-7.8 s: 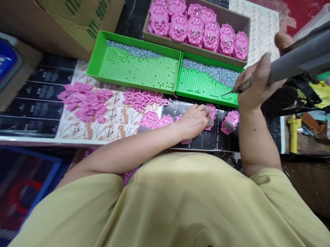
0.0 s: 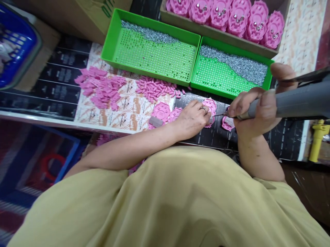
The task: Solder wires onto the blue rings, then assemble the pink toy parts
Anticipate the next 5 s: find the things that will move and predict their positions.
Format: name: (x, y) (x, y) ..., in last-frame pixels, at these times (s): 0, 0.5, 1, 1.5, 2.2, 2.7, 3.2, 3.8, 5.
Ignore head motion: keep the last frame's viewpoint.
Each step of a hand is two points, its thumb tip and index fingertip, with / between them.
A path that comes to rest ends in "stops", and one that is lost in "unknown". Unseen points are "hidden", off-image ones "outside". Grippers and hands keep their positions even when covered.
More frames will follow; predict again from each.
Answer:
grey electric screwdriver: (294, 103) (295, 97) outside outside (303, 120) (306, 113) outside hidden hidden
left hand: (207, 117)/(207, 116) (206, 117)/(205, 117) (208, 121)/(205, 116) (208, 121)/(205, 117) (206, 118)/(205, 117) (204, 118)/(204, 119) (206, 120)/(206, 118) (202, 125)/(206, 115) (205, 127)/(208, 114)
right hand: (262, 94)/(271, 73) (242, 99)/(244, 88) (309, 34)/(321, 4) (287, 31)/(284, 35) (257, 114)/(270, 90) (238, 112)/(240, 93) (275, 34)/(294, 6) unknown

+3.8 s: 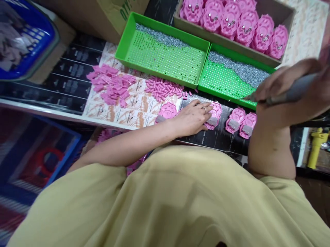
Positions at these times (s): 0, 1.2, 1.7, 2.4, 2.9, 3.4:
grey electric screwdriver: hidden hidden (312, 38) (295, 108) (285, 96) (279, 121)
pink toy shell with grey strap: (213, 115) (215, 117) (215, 118) (215, 117) (215, 118) (219, 119)
pink toy shell with grey strap: (181, 115) (181, 115) (181, 115) (181, 115) (181, 115) (182, 125)
left hand: (206, 127)/(210, 117) (209, 129)/(212, 117) (210, 130)/(216, 120) (212, 129)/(218, 120) (210, 128)/(217, 121) (188, 122)/(193, 120)

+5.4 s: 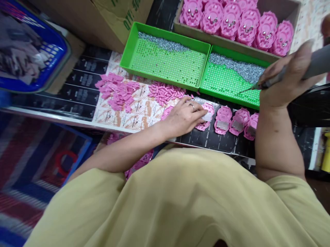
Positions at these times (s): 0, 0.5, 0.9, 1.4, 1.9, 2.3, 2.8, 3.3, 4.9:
grey electric screwdriver: (307, 67) (300, 121) (286, 118) (294, 112) outside (327, 32) (325, 40) (284, 125) hidden
left hand: (203, 120)/(206, 114) (203, 123)/(204, 120) (203, 122)/(203, 120) (202, 121)/(201, 122) (204, 121)/(203, 121) (203, 120)/(203, 121) (204, 121)/(204, 120) (205, 122)/(203, 121) (205, 129)/(209, 114)
right hand: (309, 35)/(303, 38) (287, 105)/(309, 78) (251, 109)/(261, 87) (243, 109)/(255, 83) (275, 36)/(281, 17) (275, 34)/(288, 22) (286, 29)/(269, 28) (239, 118)/(250, 95) unknown

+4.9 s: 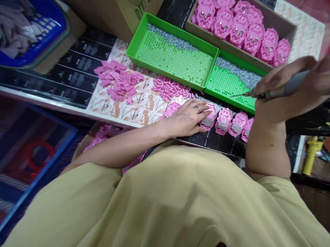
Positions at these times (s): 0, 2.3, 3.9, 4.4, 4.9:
grey electric screwdriver: hidden (275, 105) hidden hidden (326, 80)
pink toy shell with grey strap: (171, 111) (171, 111) (173, 118) (173, 117) (201, 111)
left hand: (205, 130)/(210, 115) (202, 127)/(211, 122) (171, 123)/(172, 117) (170, 125)/(171, 122) (197, 118)/(197, 117)

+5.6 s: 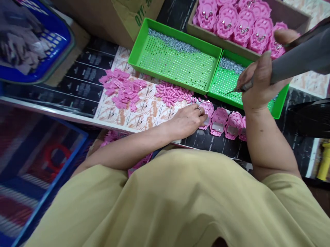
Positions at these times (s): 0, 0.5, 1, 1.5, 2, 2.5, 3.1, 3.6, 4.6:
grey electric screwdriver: (291, 63) (295, 112) (281, 109) (320, 85) (307, 49) (295, 115) (281, 124) (316, 55) (282, 88)
left hand: (203, 121)/(203, 119) (203, 120)/(202, 120) (202, 122)/(201, 121) (202, 121)/(201, 120) (202, 122)/(202, 120) (202, 120)/(201, 120) (200, 120)/(201, 122) (202, 122)/(202, 120) (202, 131)/(206, 114)
right hand: (264, 55)/(261, 62) (271, 100)/(264, 86) (238, 104)/(241, 89) (288, 69)/(257, 86) (269, 46)/(269, 43) (299, 101)/(296, 74) (224, 122)/(229, 108) (284, 40)/(258, 70) (317, 46)/(255, 88)

